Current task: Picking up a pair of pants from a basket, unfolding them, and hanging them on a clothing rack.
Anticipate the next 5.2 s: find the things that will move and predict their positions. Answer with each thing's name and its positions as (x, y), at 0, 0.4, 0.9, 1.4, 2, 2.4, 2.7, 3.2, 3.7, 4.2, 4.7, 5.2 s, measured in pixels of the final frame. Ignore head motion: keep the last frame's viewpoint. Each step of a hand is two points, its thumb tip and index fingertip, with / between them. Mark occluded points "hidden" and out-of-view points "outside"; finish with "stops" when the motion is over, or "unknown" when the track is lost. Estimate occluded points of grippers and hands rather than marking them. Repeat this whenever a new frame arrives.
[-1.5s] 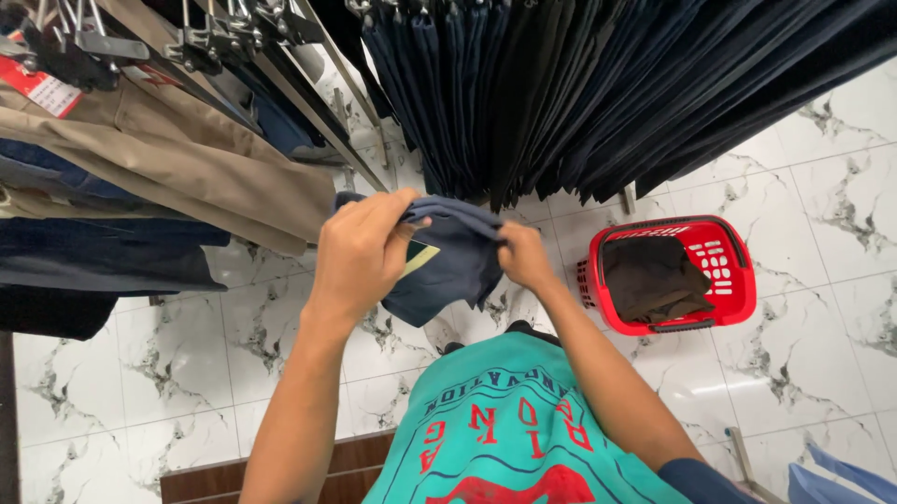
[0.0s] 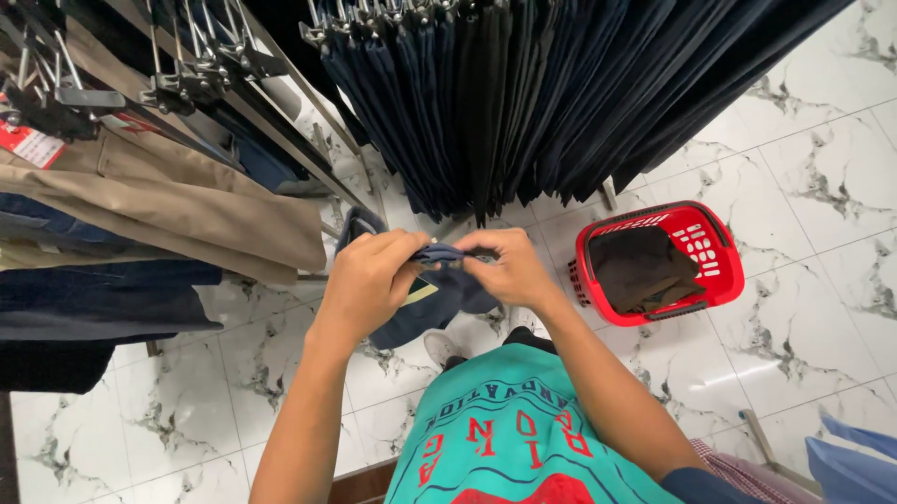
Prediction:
navy blue pants: (428, 284) (431, 291) (449, 280) (465, 285) (471, 255) (459, 258) (441, 258) (375, 279) (374, 309) (435, 263) (431, 256) (393, 244)
left hand: (426, 258)/(432, 236) (447, 255)/(430, 233) (450, 279)/(446, 267) (391, 320)/(398, 293) (354, 286)/(378, 289) (351, 288)/(340, 291) (331, 264)/(334, 251) (236, 198)/(260, 228) (231, 212)/(268, 247) (322, 279)/(325, 327) (333, 290)/(332, 331) (292, 239)/(277, 284)
right hand: (464, 262)/(451, 254) (448, 257)/(443, 237) (482, 226)/(483, 237) (552, 196)/(571, 222) (600, 157)/(605, 193) (581, 169)/(589, 204) (588, 157)/(584, 204) (466, 279)/(484, 312) (463, 325)/(476, 350) (573, 136)/(541, 185) (581, 140)/(535, 187) (517, 136)/(492, 191)

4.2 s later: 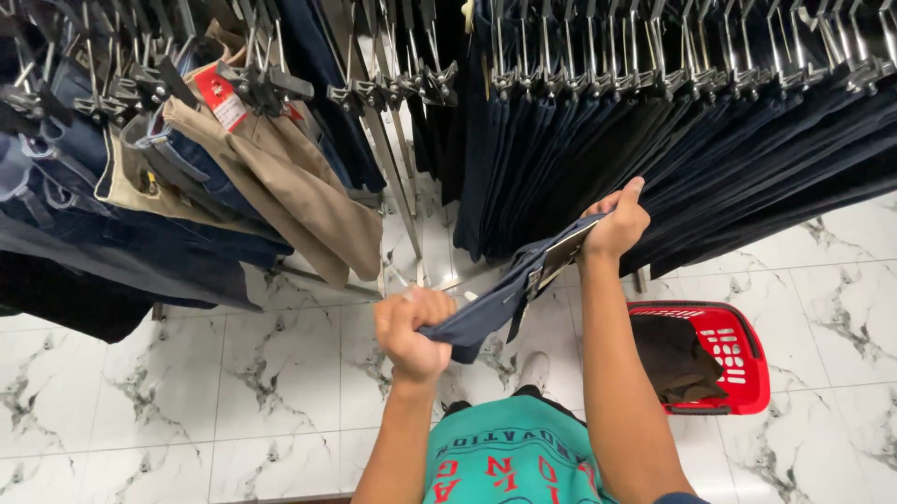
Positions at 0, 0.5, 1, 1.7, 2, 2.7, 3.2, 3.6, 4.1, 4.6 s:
navy blue pants: (512, 284) (512, 277) (477, 263) (471, 198) (451, 185) (473, 195) (469, 201) (475, 205) (480, 228) (487, 219)
metal clip hanger: hidden hidden hidden outside outside (430, 7) outside outside (496, 27) (495, 24)
left hand: (415, 289)/(413, 335) (429, 301)/(421, 340) (376, 247)/(359, 290) (488, 193)/(468, 191) (483, 161)/(459, 112) (452, 113)/(400, 80) (451, 98)/(459, 76) (466, 104)/(480, 82) (516, 152)/(507, 138) (526, 122)/(513, 62)
right hand: (644, 180)/(607, 221) (656, 185)/(605, 223) (606, 175)/(574, 222) (482, 176)/(479, 159) (491, 163)/(479, 153) (488, 176)/(476, 171) (485, 178)/(472, 173) (487, 178)/(476, 176) (502, 197)/(503, 200) (506, 196)/(498, 194)

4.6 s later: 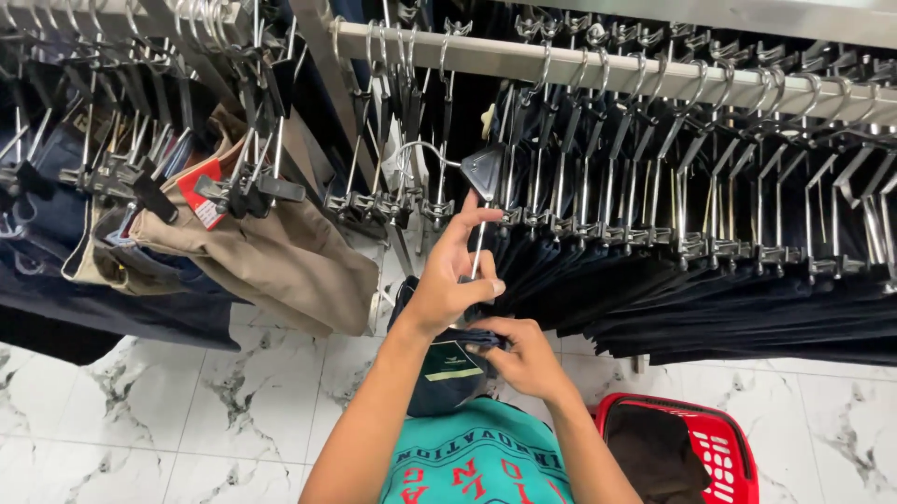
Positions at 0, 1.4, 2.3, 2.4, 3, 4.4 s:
navy blue pants: (448, 367) (449, 373) (467, 416) (472, 431) (460, 420) (490, 422)
metal clip hanger: (484, 175) (466, 202) (442, 337) (459, 352) (460, 371) (446, 395)
left hand: (503, 283)/(499, 217) (458, 311)/(488, 242) (450, 335)/(455, 326) (475, 346)/(472, 334) (494, 407)/(480, 329) (488, 381)/(490, 343)
right hand: (474, 344)/(467, 337) (474, 352)/(469, 344) (510, 406)/(497, 393) (503, 405)/(488, 394) (500, 384)/(495, 374) (520, 387)/(523, 376)

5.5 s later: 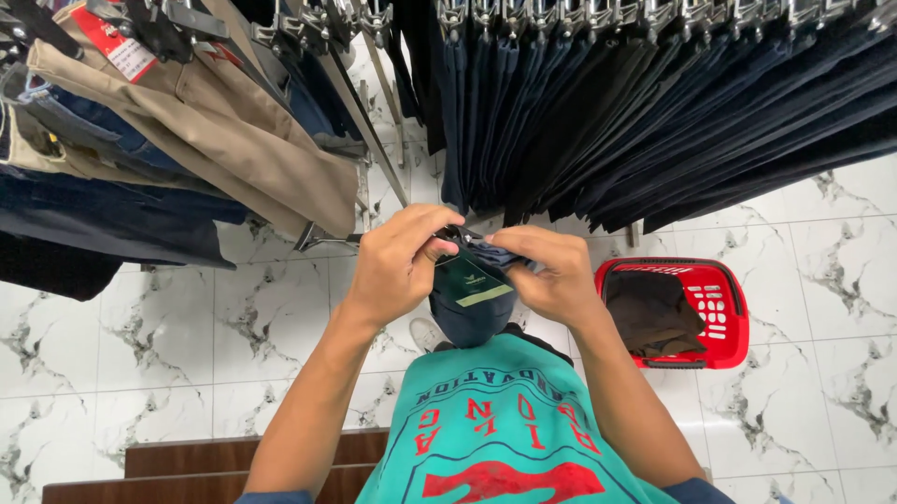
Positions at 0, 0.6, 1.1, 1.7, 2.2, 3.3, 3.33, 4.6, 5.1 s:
navy blue pants: (471, 291) (469, 282) (463, 279) (463, 277) (468, 278) (507, 241) (503, 238) (463, 241) (449, 241)
metal clip hanger: (381, 241) (385, 242) (387, 263) (393, 240) (396, 237) (504, 222) (507, 222) (510, 202) (493, 212)
left hand: (459, 239)/(463, 219) (471, 235)/(472, 188) (489, 242)/(472, 180) (487, 229)/(481, 199) (501, 232)/(496, 196) (429, 204)/(438, 193) (426, 207)/(433, 191) (433, 213)/(439, 183) (391, 201)/(407, 178)
right hand: (502, 253)/(488, 242) (493, 247)/(489, 221) (507, 240)/(504, 221) (496, 240)/(499, 222) (488, 246)/(495, 223) (661, 220)/(653, 220) (664, 219)/(655, 221) (515, 229)/(529, 193) (524, 218)/(508, 207)

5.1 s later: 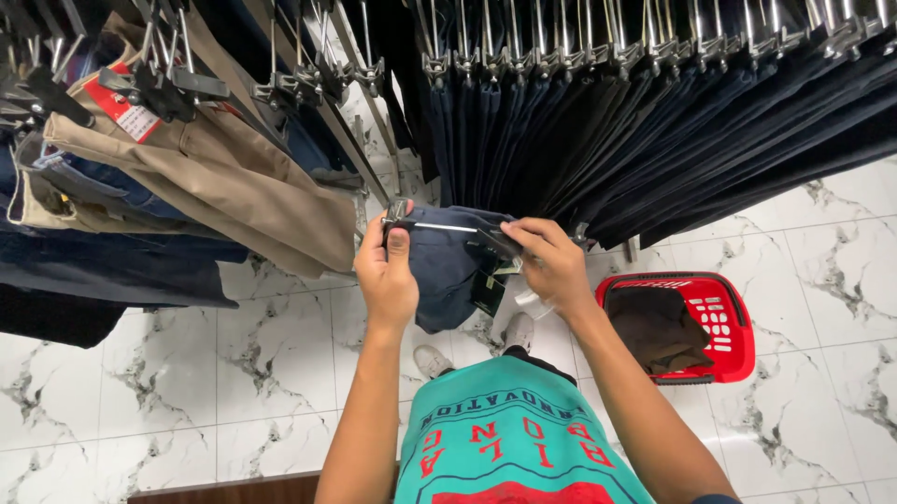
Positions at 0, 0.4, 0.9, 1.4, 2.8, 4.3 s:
navy blue pants: (451, 263) (463, 279) (478, 299) (475, 282) (459, 283) (457, 291)
metal clip hanger: (491, 235) (511, 247) (534, 263) (546, 263) (520, 263) (516, 273)
left hand: (398, 226)/(411, 206) (437, 250)/(443, 226) (472, 253)/(480, 230) (440, 256)/(449, 251) (425, 251)/(444, 250) (444, 256)/(449, 255)
right hand: (520, 241)/(504, 230) (525, 233)/(522, 222) (477, 257)/(467, 218) (486, 251)/(475, 214) (472, 255)/(475, 212) (463, 266)/(462, 240)

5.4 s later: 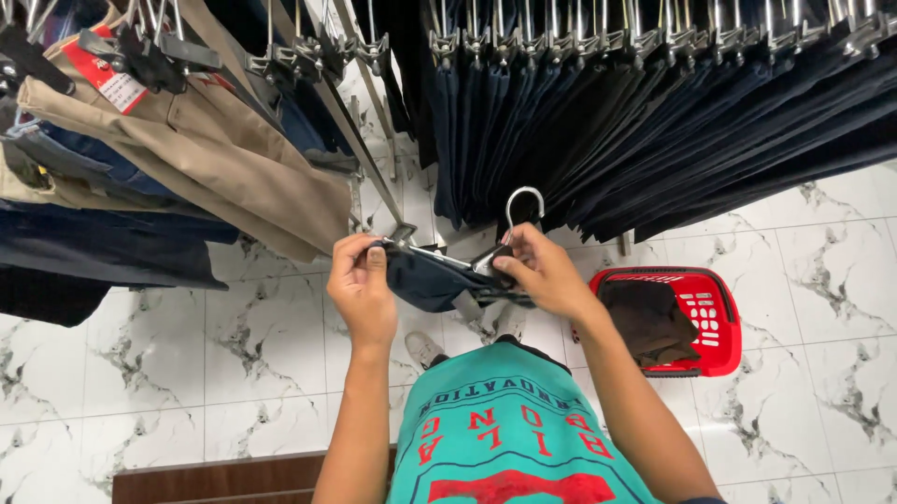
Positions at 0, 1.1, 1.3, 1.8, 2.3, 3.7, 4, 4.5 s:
navy blue pants: (437, 279) (428, 249) (436, 236) (490, 285) (474, 281) (417, 281) (414, 288) (408, 282)
metal clip hanger: (491, 269) (493, 258) (488, 247) (487, 242) (425, 251) (333, 238) (334, 240) (327, 225)
left hand: (377, 241)/(383, 243) (512, 240)/(513, 212) (519, 250)/(508, 217) (504, 261)/(484, 222) (448, 226)/(443, 229) (307, 208)/(331, 229) (309, 211)/(335, 226) (307, 206)/(322, 205)
right hand: (500, 262)/(504, 247) (496, 263)/(495, 250) (496, 259)/(498, 251) (500, 263)/(496, 236) (528, 267)/(530, 245) (468, 308)/(478, 299) (467, 309)/(471, 299) (452, 348)/(442, 274)

